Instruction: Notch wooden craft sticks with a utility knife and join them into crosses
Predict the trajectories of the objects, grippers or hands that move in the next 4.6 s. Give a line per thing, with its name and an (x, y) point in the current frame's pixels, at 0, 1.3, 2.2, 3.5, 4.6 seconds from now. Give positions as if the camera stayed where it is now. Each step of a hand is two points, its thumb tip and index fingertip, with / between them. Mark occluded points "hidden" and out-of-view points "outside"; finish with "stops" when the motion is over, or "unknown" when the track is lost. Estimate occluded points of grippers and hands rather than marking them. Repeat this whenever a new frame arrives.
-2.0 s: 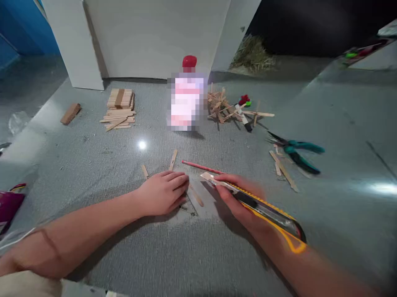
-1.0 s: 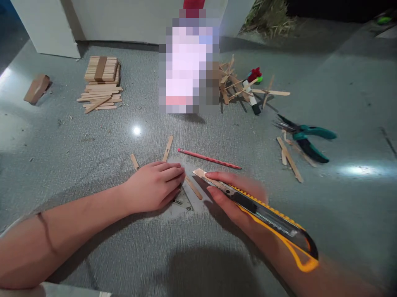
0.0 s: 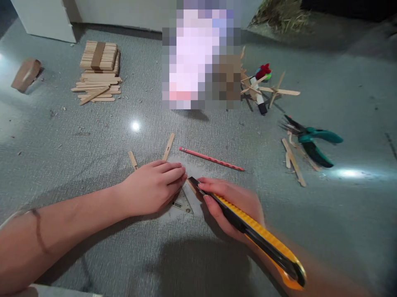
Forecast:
yellow and black utility knife: (249, 229) (238, 235) (248, 227) (250, 226) (228, 232)
wooden craft stick: (192, 188) (190, 183) (191, 185) (190, 181) (188, 179)
clear plastic triangle ruler: (182, 204) (182, 204) (182, 204) (184, 191) (181, 193)
left hand: (179, 191)/(187, 179) (179, 192)/(183, 182) (180, 191)/(187, 181) (183, 169)/(184, 178) (186, 171)/(186, 179)
right hand: (208, 196)/(199, 191) (204, 199)/(190, 195) (215, 197)/(204, 191) (213, 196)/(202, 191) (203, 202)/(187, 195)

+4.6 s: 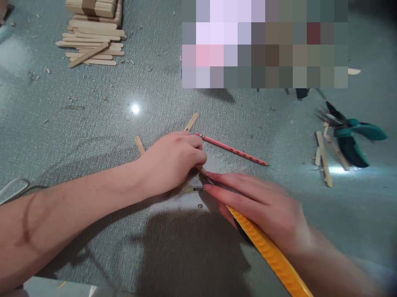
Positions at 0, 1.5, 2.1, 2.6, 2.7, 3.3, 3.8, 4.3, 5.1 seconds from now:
yellow and black utility knife: (259, 241) (291, 241) (273, 233) (263, 236) (260, 235) (249, 242) (240, 247) (236, 247) (234, 245)
wooden craft stick: (202, 171) (204, 173) (203, 172) (203, 172) (203, 172) (201, 169) (201, 170) (200, 170) (221, 177)
left hand: (202, 161)/(199, 170) (193, 162)/(194, 171) (196, 160)/(196, 172) (195, 160)/(195, 171) (195, 160)/(195, 171) (198, 162)/(196, 171) (196, 164)/(194, 172) (197, 164)/(195, 172) (201, 184)/(211, 186)
right hand: (222, 199)/(204, 191) (241, 201)/(224, 196) (225, 195)/(213, 192) (223, 196)/(208, 191) (224, 197)/(208, 190) (220, 201)/(204, 192) (217, 206)/(203, 193) (220, 206)/(204, 195) (206, 214)/(205, 207)

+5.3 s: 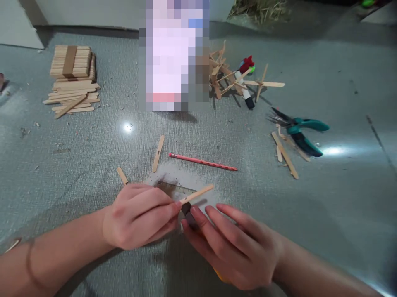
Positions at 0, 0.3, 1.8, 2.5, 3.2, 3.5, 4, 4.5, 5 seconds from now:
yellow and black utility knife: (214, 262) (215, 260) (220, 266) (220, 268) (220, 278) (217, 281) (214, 284) (213, 286) (283, 254)
clear plastic triangle ruler: (175, 190) (175, 190) (175, 190) (175, 190) (175, 190) (175, 190) (175, 190) (175, 190) (183, 200)
left hand: (175, 212)/(179, 211) (179, 203)/(181, 204) (180, 199)/(184, 203) (179, 206)/(182, 208) (174, 197)/(184, 198) (175, 203)/(187, 200) (176, 200)/(187, 200) (179, 198)/(187, 200) (180, 187)/(189, 188)
right hand: (189, 226)/(187, 224) (193, 231)/(187, 224) (192, 228)/(191, 219) (194, 233)/(188, 224) (191, 240)/(191, 230) (193, 241)/(190, 230) (194, 241)/(189, 230) (194, 242)/(186, 227) (217, 210)/(205, 213)

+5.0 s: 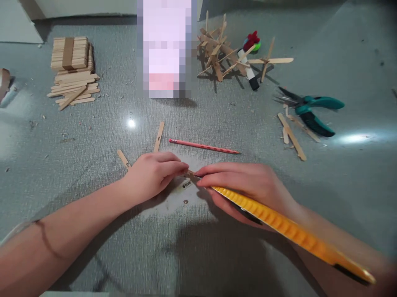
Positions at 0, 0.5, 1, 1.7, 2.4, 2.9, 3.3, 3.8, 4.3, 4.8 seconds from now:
yellow and black utility knife: (276, 223) (277, 204) (279, 200) (277, 206) (281, 206) (285, 192) (288, 182) (277, 194) (259, 191) (259, 193)
wooden craft stick: (191, 176) (190, 181) (189, 185) (190, 188) (190, 192) (190, 192) (196, 174) (192, 173) stops
left hand: (179, 171)/(188, 171) (184, 176)/(188, 174) (183, 176)/(188, 177) (183, 181)/(188, 185) (184, 184)/(189, 188) (183, 185)/(188, 188) (182, 174)/(189, 166) (183, 189)/(184, 171) (180, 183)/(186, 169) (181, 183)/(187, 169)
right hand: (214, 188)/(202, 191) (212, 186)/(203, 190) (207, 186)/(203, 191) (207, 189)/(203, 194) (205, 189)/(200, 195) unknown

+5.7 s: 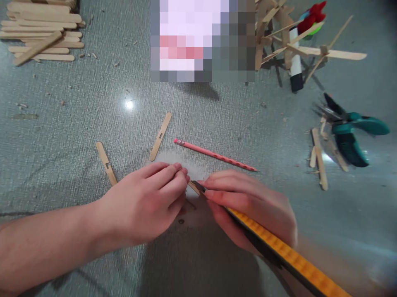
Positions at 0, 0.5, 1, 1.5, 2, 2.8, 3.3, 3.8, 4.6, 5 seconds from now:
yellow and black utility knife: (268, 244) (262, 248) (262, 247) (257, 246) (251, 246) (253, 247) (268, 242) (263, 244) (256, 246) (263, 244)
right hand: (213, 199)/(204, 203) (210, 203)/(202, 205) (210, 199)/(208, 213) (212, 204)/(207, 212) (212, 207)/(204, 206) (216, 208)/(206, 210) (216, 201)/(210, 209) (209, 202)/(203, 208) (214, 208)/(207, 210) (218, 206)/(211, 210)

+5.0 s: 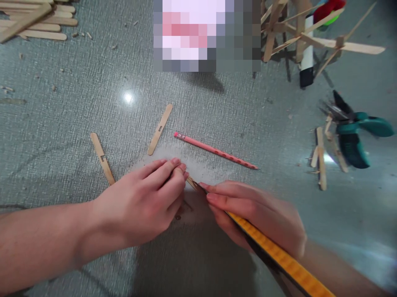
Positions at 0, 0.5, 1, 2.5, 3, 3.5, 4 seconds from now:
yellow and black utility knife: (261, 243) (319, 247) outside (276, 252) (261, 254) (258, 254) (278, 252)
wooden craft stick: (190, 181) (191, 179) (206, 178) (192, 182) (190, 181) (192, 182) (195, 184)
left hand: (184, 198)/(187, 180) (181, 206)/(180, 195) (193, 193)/(201, 182) (180, 201)/(177, 194) (181, 201)/(183, 190) (179, 202)/(181, 191) (179, 198)/(181, 189)
right hand: (216, 202)/(209, 207) (239, 196)/(242, 191) (274, 175)/(266, 171) (215, 207)/(205, 205) (211, 210)/(198, 212) (211, 210)/(197, 210) (219, 210)/(211, 209)

